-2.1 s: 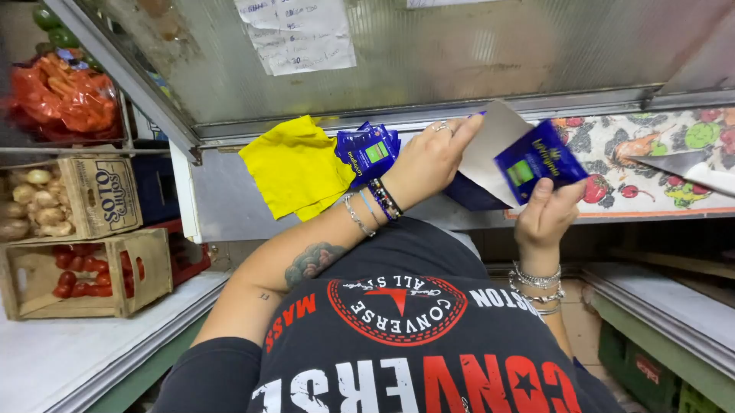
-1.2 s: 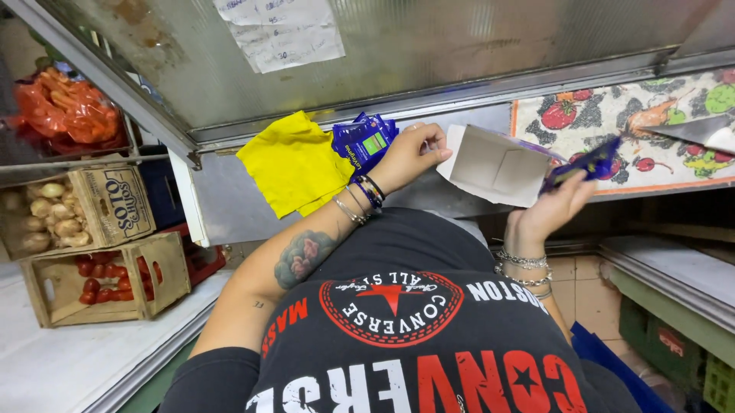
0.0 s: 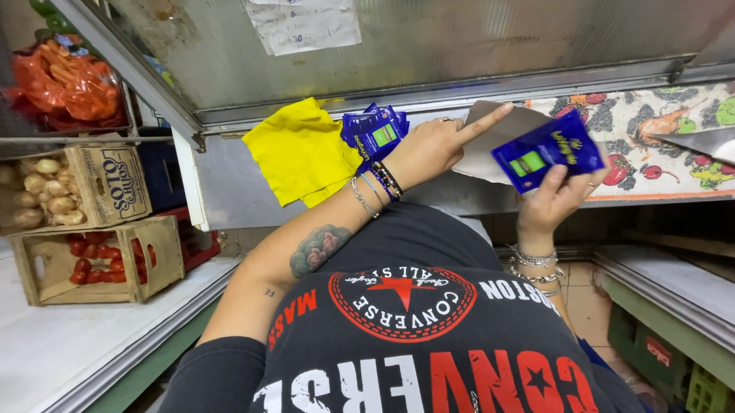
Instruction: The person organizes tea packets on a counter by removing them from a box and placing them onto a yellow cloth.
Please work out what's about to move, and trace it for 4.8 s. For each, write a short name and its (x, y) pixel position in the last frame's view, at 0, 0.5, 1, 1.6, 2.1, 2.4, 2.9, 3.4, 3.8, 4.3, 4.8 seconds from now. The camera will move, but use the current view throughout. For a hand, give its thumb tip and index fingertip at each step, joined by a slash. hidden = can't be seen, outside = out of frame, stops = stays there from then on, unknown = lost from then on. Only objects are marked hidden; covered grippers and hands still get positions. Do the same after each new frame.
blue La Virginia cardboard box: (494, 147) (501, 165) (481, 172) (482, 175) (487, 156) (487, 156) (497, 157) (481, 135) (473, 134) (465, 133) (492, 139)
blue tea packet: (547, 151) (540, 141) (516, 141) (500, 147) (486, 170) (505, 163) (535, 155) (499, 204) (481, 182) (478, 164) hidden
left hand: (449, 141)/(504, 112) (468, 150)/(501, 112) (479, 142)/(473, 136) (471, 134)/(473, 133) (423, 138)/(422, 118) (411, 153)/(404, 157) (466, 134)/(461, 137) (467, 157)/(462, 150) (462, 159)/(466, 153) (451, 149)/(454, 144) (484, 176)/(488, 170)
right hand: (564, 168)/(580, 143) (554, 152)/(552, 141) (533, 142)/(538, 150) (517, 147)/(524, 154) (506, 173)/(512, 169) (519, 168)/(529, 168) (542, 176)/(553, 167) (520, 212)/(522, 217) (489, 171)/(494, 174) (489, 171)/(502, 189) (488, 201)/(488, 185)

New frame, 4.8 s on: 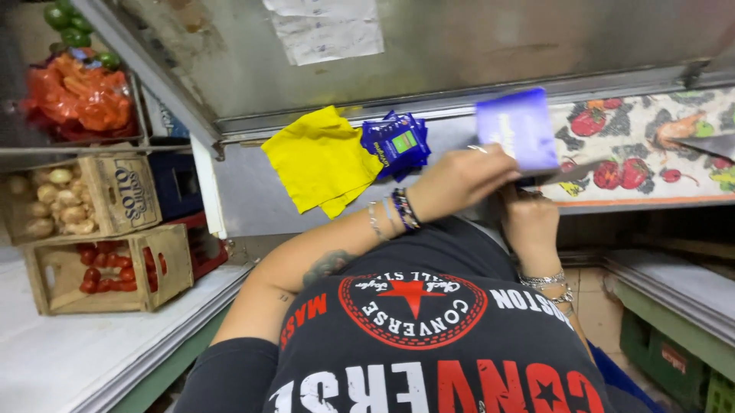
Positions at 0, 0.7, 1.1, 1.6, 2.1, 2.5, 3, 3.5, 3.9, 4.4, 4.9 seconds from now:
blue tea packet: (394, 140) (384, 144) (380, 160) (285, 170) (297, 158) (292, 161) (316, 153) (302, 153) (331, 168) (409, 194) (454, 207)
left hand: (512, 176)/(516, 170) (390, 183)/(379, 119) (380, 189)/(381, 129) (280, 183)/(260, 151) (309, 181)/(292, 148) (305, 181)/(291, 150) (303, 178)/(292, 149) (306, 179)/(291, 150) (304, 182)/(289, 150) (359, 193)/(358, 173) (463, 203)/(462, 197)
right hand: (506, 203)/(506, 186) (482, 198)/(503, 212) (417, 167)/(420, 148) (317, 178)/(285, 165) (311, 190)/(293, 150) (327, 181)/(294, 160) (347, 137)/(351, 121) (314, 172)/(293, 152) (340, 184)/(321, 166) (439, 180)/(424, 169) (477, 217)/(476, 209)

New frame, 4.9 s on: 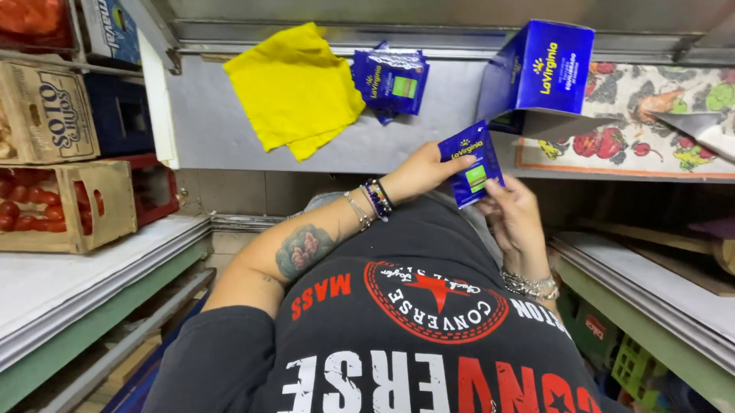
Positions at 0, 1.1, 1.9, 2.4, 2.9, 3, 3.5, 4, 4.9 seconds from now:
blue tea packet: (393, 84) (393, 84) (429, 84) (431, 86) (420, 82) (389, 101) (278, 105) (295, 89) (298, 89)
left hand: (480, 162)/(475, 157) (411, 153)/(412, 149) (414, 111)/(429, 51) (428, 110)/(438, 60) (420, 87)/(433, 62) (403, 103)/(410, 80) (267, 112)/(259, 66) (272, 106)/(270, 59) (265, 104)/(271, 62)
right hand: (487, 180)/(486, 173) (525, 124)/(515, 141) (476, 132)/(469, 128) (481, 86)/(484, 85) (435, 113)/(444, 63) (418, 128)/(399, 85) (313, 137)/(294, 101) (315, 102)/(289, 82) (329, 82)/(311, 41)

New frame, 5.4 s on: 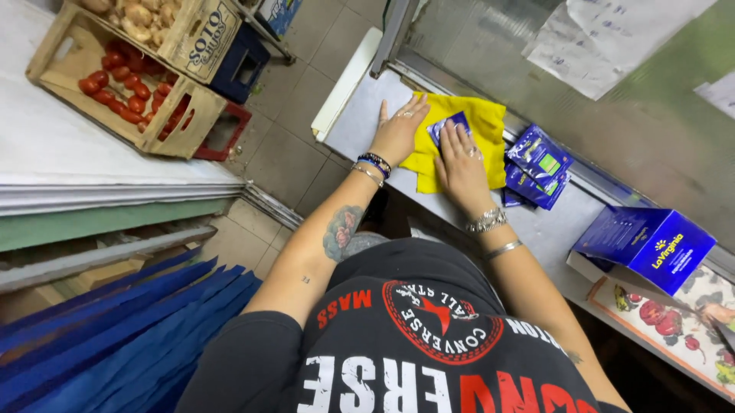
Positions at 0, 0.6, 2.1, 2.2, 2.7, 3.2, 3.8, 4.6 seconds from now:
blue tea packet: (450, 133) (454, 195) (579, 261) hidden hidden hidden hidden hidden
blue tea packet: (540, 156) (540, 156) (540, 156) (540, 156) (540, 156) (480, 165) (447, 135) (454, 136)
left hand: (404, 131)/(429, 106) (408, 129)/(432, 104) (449, 146)/(455, 120) (449, 146)/(455, 120) (503, 169)/(514, 157) (464, 169)/(480, 160) (412, 163)/(426, 113) (426, 167)/(438, 101)
right hand: (435, 158)/(441, 129) (450, 217)/(440, 192) (601, 303)/(593, 295) (617, 302)/(610, 291) (595, 299)/(598, 289) (523, 264)/(521, 258) (435, 165)/(439, 129) (444, 153)/(437, 131)

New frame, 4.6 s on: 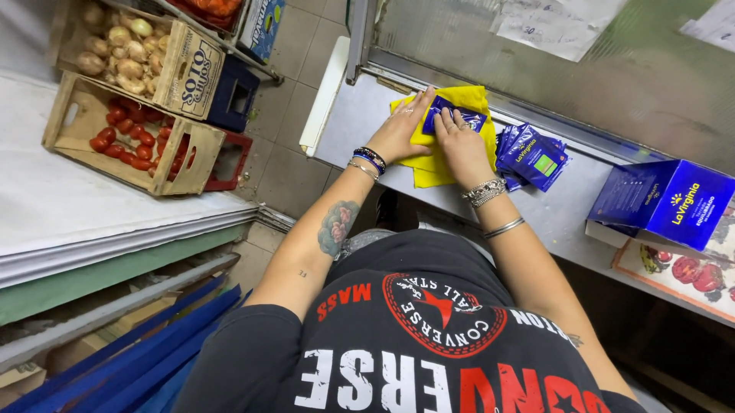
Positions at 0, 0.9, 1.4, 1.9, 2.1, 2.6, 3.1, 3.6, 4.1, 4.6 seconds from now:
blue tea packet: (455, 118) (443, 145) (449, 126) (449, 138) (441, 146) (435, 162) (440, 169) (462, 190) (570, 251) (589, 207)
left hand: (432, 155)/(433, 87) (420, 90)/(435, 90) (435, 171)/(441, 98) (434, 166)/(440, 100) (428, 167)/(439, 98) (431, 165)/(434, 101) (436, 148)/(436, 98) (436, 151)/(437, 101) (425, 146)/(425, 107) (398, 146)/(390, 120)
right hand: (448, 137)/(437, 116) (467, 159)/(470, 128) (440, 154)/(440, 124) (440, 161)/(429, 135) (435, 168)/(421, 144) (441, 178)/(418, 162) (448, 181)/(423, 171) (478, 199)/(464, 176) (583, 255)/(584, 246) (591, 217)/(597, 215)

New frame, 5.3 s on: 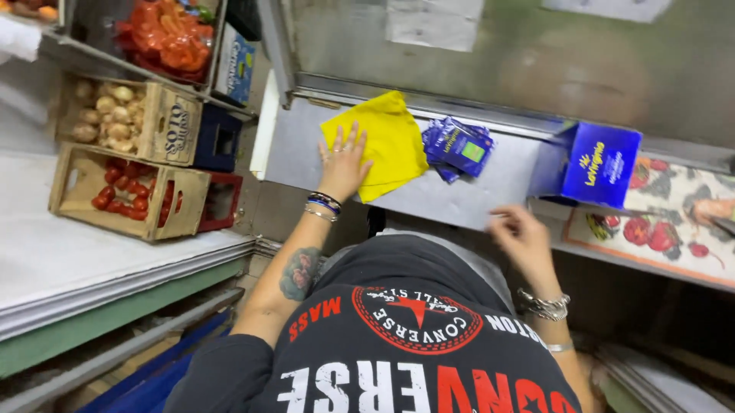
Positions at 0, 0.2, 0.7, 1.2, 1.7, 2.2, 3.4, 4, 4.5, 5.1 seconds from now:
blue tea packet: (464, 149) (455, 153) (454, 150) (337, 147) (342, 137) (332, 152) (347, 143) (350, 145) (344, 167) (346, 173)
left hand: (370, 163)/(366, 133) (366, 168)/(358, 141) (367, 187)/(363, 157) (368, 176)/(365, 170) (358, 170)/(357, 158) (355, 176)/(340, 117) (357, 178)/(344, 127) (358, 175)/(341, 124) (352, 196)/(344, 129) (353, 184)/(348, 133)
right hand: (493, 224)/(493, 211) (465, 183)/(475, 146) (467, 173)/(489, 121) (378, 165)/(375, 125) (383, 158)/(360, 131) (372, 169)/(344, 147) (369, 158)/(360, 134) (374, 159)/(352, 138) (372, 175)/(345, 167) (391, 181)/(355, 167)

